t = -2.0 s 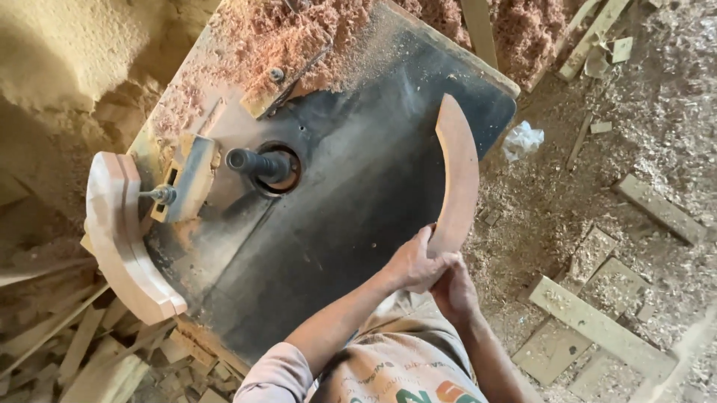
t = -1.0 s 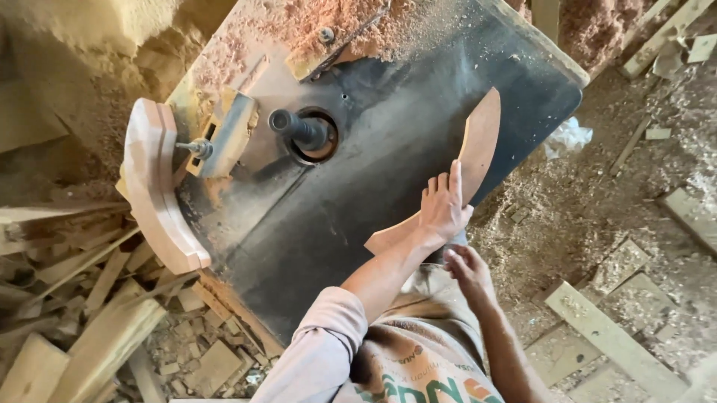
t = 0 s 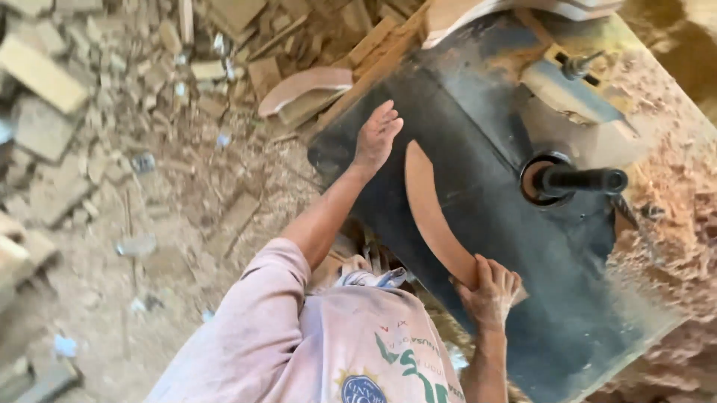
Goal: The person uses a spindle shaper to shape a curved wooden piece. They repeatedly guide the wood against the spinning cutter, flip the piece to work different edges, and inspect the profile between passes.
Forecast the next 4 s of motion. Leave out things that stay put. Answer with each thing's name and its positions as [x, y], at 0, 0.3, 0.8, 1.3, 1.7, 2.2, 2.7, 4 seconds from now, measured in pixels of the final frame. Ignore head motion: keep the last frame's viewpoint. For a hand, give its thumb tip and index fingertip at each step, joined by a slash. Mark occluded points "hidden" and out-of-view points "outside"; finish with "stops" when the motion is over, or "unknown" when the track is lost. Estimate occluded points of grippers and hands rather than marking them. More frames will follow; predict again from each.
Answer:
curved wooden piece: [437, 235] [447, 245] [492, 269] [505, 273] [504, 274] [507, 273] [511, 266] [563, 243]
left hand: [400, 123]/[394, 108] [414, 163]/[404, 137] [481, 225]/[453, 171] [495, 219]/[463, 185] [484, 208]/[457, 174] [494, 219]/[469, 180] [474, 197]/[463, 173] [540, 168]/[534, 146]
right hand: [455, 278]/[479, 257] [468, 289]/[495, 261] [513, 307]/[540, 281] [530, 308]/[553, 282] [529, 307]/[550, 280] [529, 308]/[554, 281] [540, 306]/[568, 282] [589, 282]/[619, 273]

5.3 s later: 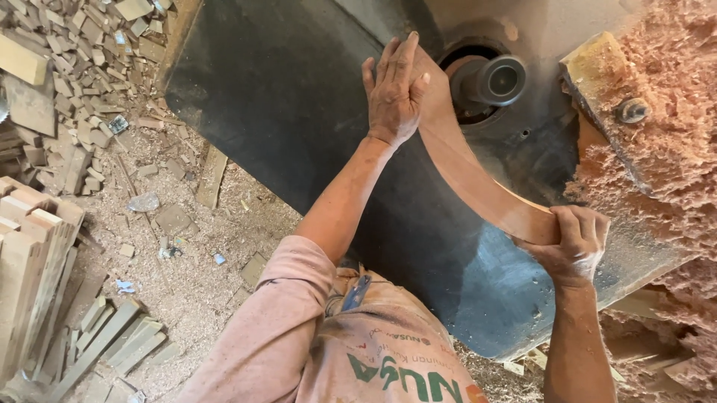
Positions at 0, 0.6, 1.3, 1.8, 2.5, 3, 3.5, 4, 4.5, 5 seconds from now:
curved wooden piece: [468, 181] [468, 176] [467, 163] [463, 183] [467, 177] [469, 169] [469, 165] [469, 159] [467, 151] [464, 144]
left hand: [425, 74]/[414, 39] [426, 72]/[414, 33] [423, 57]/[412, 17] [423, 85]/[413, 48] [427, 77]/[416, 41] [427, 69]/[416, 34] [427, 63]/[416, 26] [425, 54]/[412, 17] [424, 48]/[412, 8] [420, 42]/[409, 2]
right hand: [510, 233]/[554, 214] [511, 228]/[555, 211] [511, 210]/[554, 199] [513, 237]/[553, 220] [517, 233]/[559, 213] [517, 231]/[560, 208] [517, 221]/[561, 202] [519, 210]/[560, 194] [519, 200]/[561, 187] [520, 191]/[559, 181]

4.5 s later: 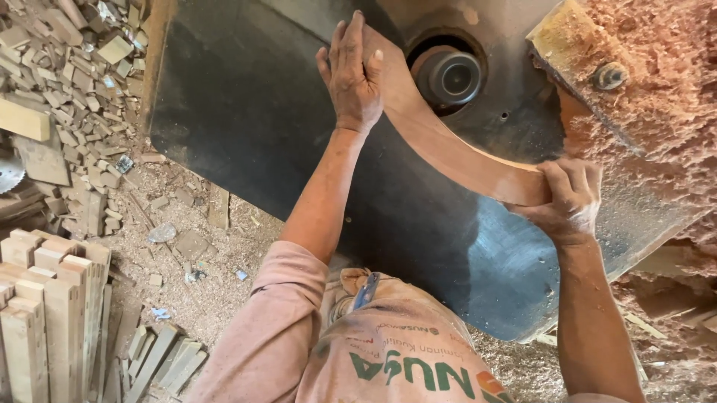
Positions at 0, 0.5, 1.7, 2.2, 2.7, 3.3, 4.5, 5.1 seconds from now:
curved wooden piece: [441, 150] [437, 144] [430, 131] [423, 123] [416, 151] [449, 180] [451, 169] [455, 179]
left hand: [378, 57]/[360, 18] [373, 51]/[356, 13] [359, 32]/outside [350, 20]/outside [347, 57]/[332, 22] [387, 96]/[370, 64] [392, 78]/[374, 43] [394, 92]/[377, 59]
right hand: [504, 189]/[543, 170] [502, 180]/[539, 166] [500, 165]/[528, 151] [495, 158]/[522, 146] [487, 191]/[515, 176] [517, 225]/[551, 200] [512, 214]/[552, 192] [517, 230]/[556, 201]

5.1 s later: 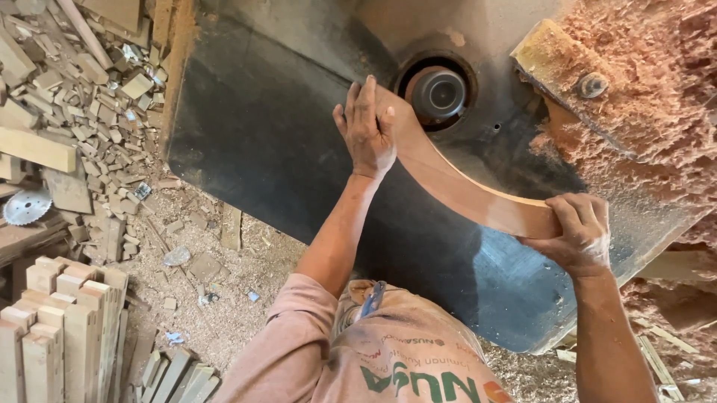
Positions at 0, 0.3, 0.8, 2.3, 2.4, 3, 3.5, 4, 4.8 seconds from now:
curved wooden piece: [450, 187] [449, 184] [450, 179] [437, 167] [438, 166] [432, 157] [430, 151] [425, 148] [422, 142]
left hand: [388, 109]/[372, 81] [389, 108]/[371, 80] [387, 99]/[370, 70] [372, 83]/[354, 53] [372, 81]/[355, 52] [368, 72]/[351, 43] [365, 69]/[348, 38] [360, 62]/[345, 35] [355, 56]/[339, 28]
right hand: [516, 234]/[551, 204] [517, 227]/[550, 203] [515, 228]/[550, 195] [501, 204]/[534, 181] [501, 204]/[534, 180] [500, 195]/[531, 174] [497, 191]/[528, 169] [494, 184]/[526, 166] [488, 180]/[520, 159]

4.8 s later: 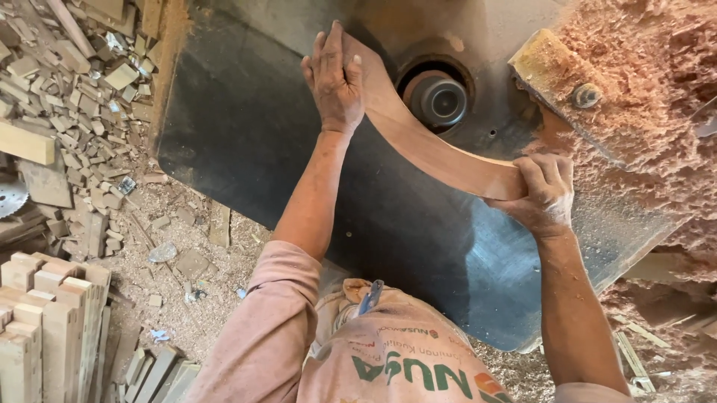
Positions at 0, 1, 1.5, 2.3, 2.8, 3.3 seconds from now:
curved wooden piece: [420, 147] [403, 138] [434, 190] [444, 183] [439, 167] [431, 156]
left hand: [354, 58]/[338, 29] [337, 46]/[322, 13] [375, 113]/[362, 83] [384, 98]/[367, 69] [380, 83]/[362, 53] [371, 71]/[355, 41]
right hand: [483, 186]/[515, 167] [467, 172]/[498, 157] [501, 232]/[533, 210] [505, 227]/[540, 201] [503, 220]/[536, 189] [495, 209]/[531, 179]

